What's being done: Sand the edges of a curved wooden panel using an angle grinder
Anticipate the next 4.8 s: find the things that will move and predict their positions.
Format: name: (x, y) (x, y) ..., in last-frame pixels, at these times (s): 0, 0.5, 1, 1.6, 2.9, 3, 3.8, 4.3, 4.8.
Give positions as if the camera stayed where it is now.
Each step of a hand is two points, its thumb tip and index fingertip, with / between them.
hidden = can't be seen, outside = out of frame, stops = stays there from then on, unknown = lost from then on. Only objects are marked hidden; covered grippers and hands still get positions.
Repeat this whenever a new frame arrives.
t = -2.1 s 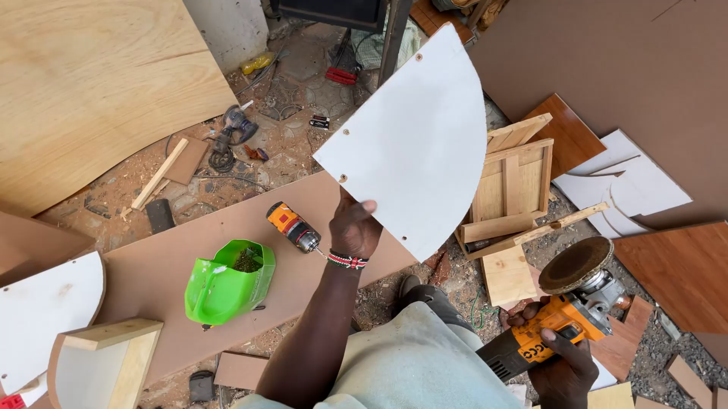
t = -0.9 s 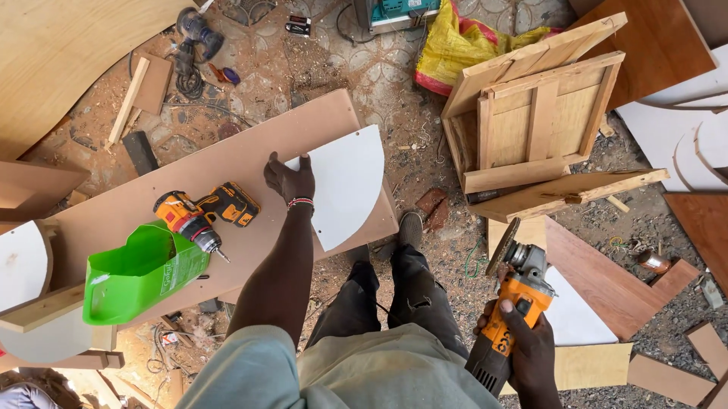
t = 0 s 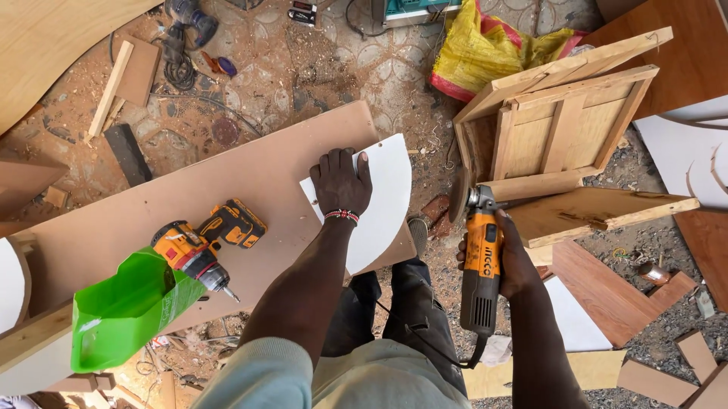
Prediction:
orange and black angle grinder: (482, 256) (479, 206) (456, 224) (447, 259) (453, 267) (459, 266) (450, 255) (434, 261) (460, 239)
right hand: (498, 208)/(465, 234) (468, 152)/(457, 187) (454, 175)/(449, 190) (458, 207)/(446, 223) (462, 212)/(449, 225) (466, 211)/(451, 224) (456, 197)/(446, 208) (442, 208)/(437, 216) (457, 182)/(450, 193)

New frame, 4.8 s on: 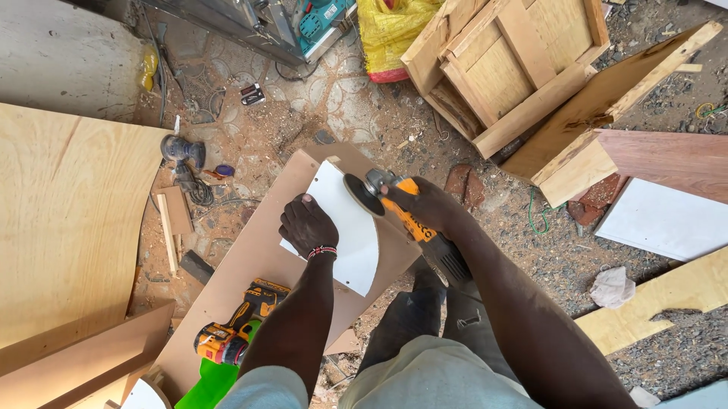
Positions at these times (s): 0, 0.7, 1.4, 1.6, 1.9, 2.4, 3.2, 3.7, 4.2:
orange and black angle grinder: (420, 227) (424, 229) (394, 186) (395, 182) (402, 181) (400, 175) (390, 169) (396, 169) (400, 181)
right hand: (379, 182)/(395, 187) (384, 188)/(400, 195) (355, 153)/(376, 163) (360, 150)/(379, 158) (368, 142)/(384, 149) (366, 141)/(383, 148) (358, 135)/(374, 143) (362, 133)/(380, 142) (362, 148)/(378, 151)

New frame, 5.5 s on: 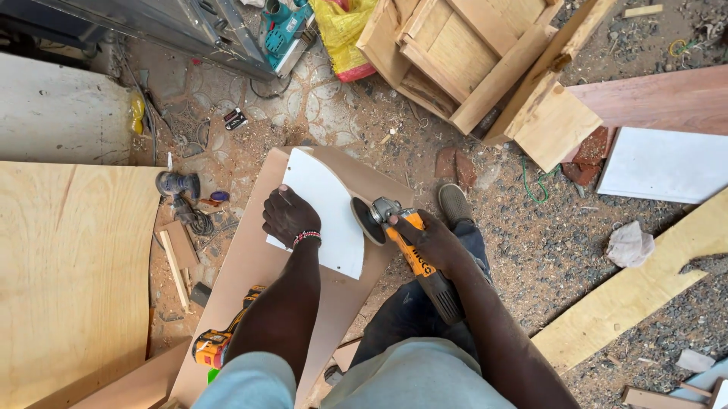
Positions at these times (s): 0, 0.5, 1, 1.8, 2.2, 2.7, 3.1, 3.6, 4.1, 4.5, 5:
white curved wooden panel: (321, 212) (321, 217) (323, 210) (319, 198) (321, 198) (320, 199) (313, 202) (307, 211) stops
orange and black angle grinder: (416, 259) (467, 286) (443, 204) (325, 110) (324, 122) (337, 115) (314, 126) (336, 128) (338, 120) (366, 134) (390, 174)
left hand: (280, 188)/(283, 192) (272, 204)/(280, 214) (281, 203)/(265, 206) (278, 191)/(264, 197) (278, 193)/(265, 197) (276, 192)/(264, 197) (273, 195)/(259, 198) (269, 201)/(257, 207) stops
right hand: (397, 217)/(405, 226) (442, 242)/(448, 256) (398, 169)/(423, 174) (274, 105)/(305, 101) (271, 116)/(302, 116) (287, 118)/(322, 120) (266, 120)/(305, 115) (303, 112)/(330, 133) (291, 117)/(325, 131) (323, 124)/(353, 146) (337, 156)/(375, 183)

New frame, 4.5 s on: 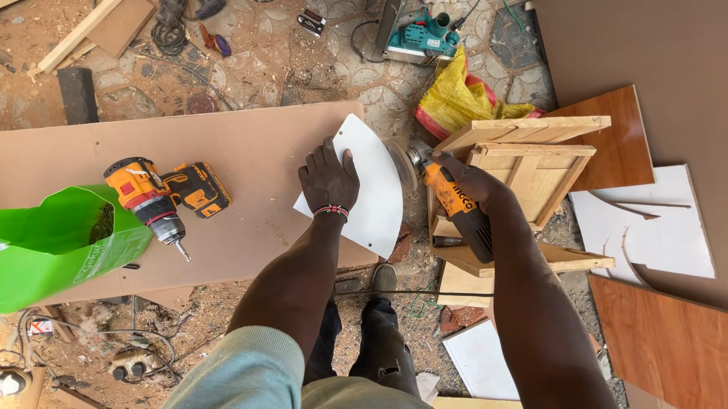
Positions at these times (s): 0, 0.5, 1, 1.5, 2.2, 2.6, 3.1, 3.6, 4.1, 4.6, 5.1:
white curved wooden panel: (359, 187) (360, 189) (359, 193) (358, 194) (356, 192) (355, 190) (351, 187) (347, 184) (350, 182) stops
orange and black angle grinder: (454, 199) (449, 242) (437, 293) (408, 331) (389, 337) (395, 329) (421, 287) (441, 235) (443, 173) (424, 123) (423, 115)
right hand: (447, 163)/(428, 189) (438, 195)/(423, 231) (437, 242)/(416, 273) (422, 285)/(394, 308) (413, 293)/(385, 308) (419, 284)/(391, 300) (431, 240)/(406, 267) (431, 189)/(418, 225) (417, 133)/(418, 169) (381, 94)/(399, 127) (384, 85)/(401, 118)

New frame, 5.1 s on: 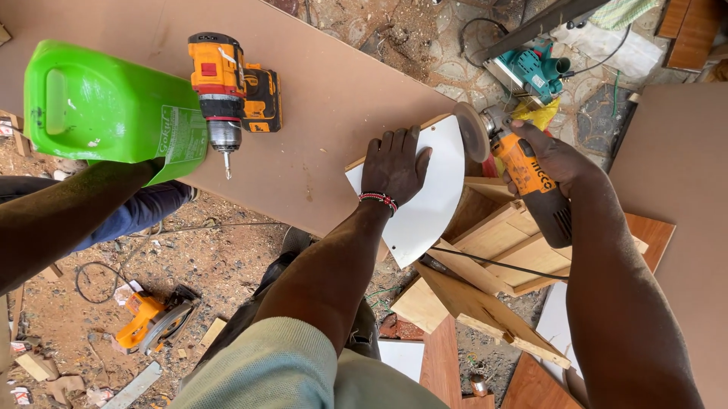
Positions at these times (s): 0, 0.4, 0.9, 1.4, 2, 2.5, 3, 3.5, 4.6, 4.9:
white curved wooden panel: (417, 187) (416, 190) (411, 193) (407, 195) (404, 195) (406, 193) (407, 194) (407, 189) (416, 188) (417, 188)
orange and black angle grinder: (527, 174) (519, 230) (478, 291) (425, 328) (372, 349) (366, 345) (380, 338) (420, 316) (514, 196) (521, 163)
left hand: (427, 147)/(415, 128) (432, 152)/(415, 129) (427, 157)/(411, 133) (421, 159)/(407, 139) (416, 158)/(405, 139) (418, 156)/(405, 137) (418, 156)/(406, 136) (420, 154)/(407, 133) (431, 151)/(414, 126) (431, 151)/(415, 127)
right hand: (511, 123)/(502, 161) (516, 179)/(495, 216) (495, 247)/(457, 266) (456, 294)/(420, 295) (412, 324)/(378, 311) (408, 322)/(370, 318) (419, 314)/(385, 306) (454, 286)/(417, 286) (508, 145)/(490, 182) (501, 112)/(489, 152)

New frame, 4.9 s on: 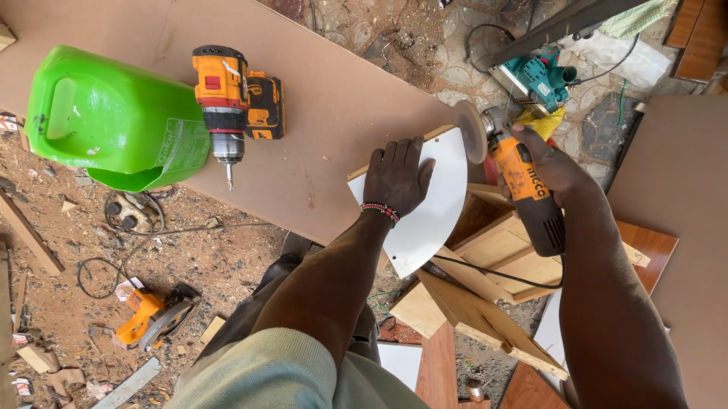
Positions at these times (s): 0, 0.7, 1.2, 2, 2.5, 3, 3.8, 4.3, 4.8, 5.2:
orange and black angle grinder: (524, 178) (504, 278) (410, 354) (375, 338) (383, 326) (396, 312) (406, 321) (403, 315) (395, 309) (403, 315)
left hand: (434, 162)/(419, 138) (438, 168)/(424, 144) (430, 174)/(417, 153) (434, 172)/(423, 153) (428, 165)/(406, 148) (436, 169)/(414, 149) (432, 164)/(410, 142) stops
right hand: (506, 127)/(493, 165) (509, 231)/(483, 263) (444, 318)/(404, 327) (412, 320)/(389, 312) (417, 309)/(401, 306) (424, 294)/(409, 295) (431, 302)/(416, 297) (426, 299)/(420, 292) (418, 294)/(414, 287) (422, 299)/(421, 293)

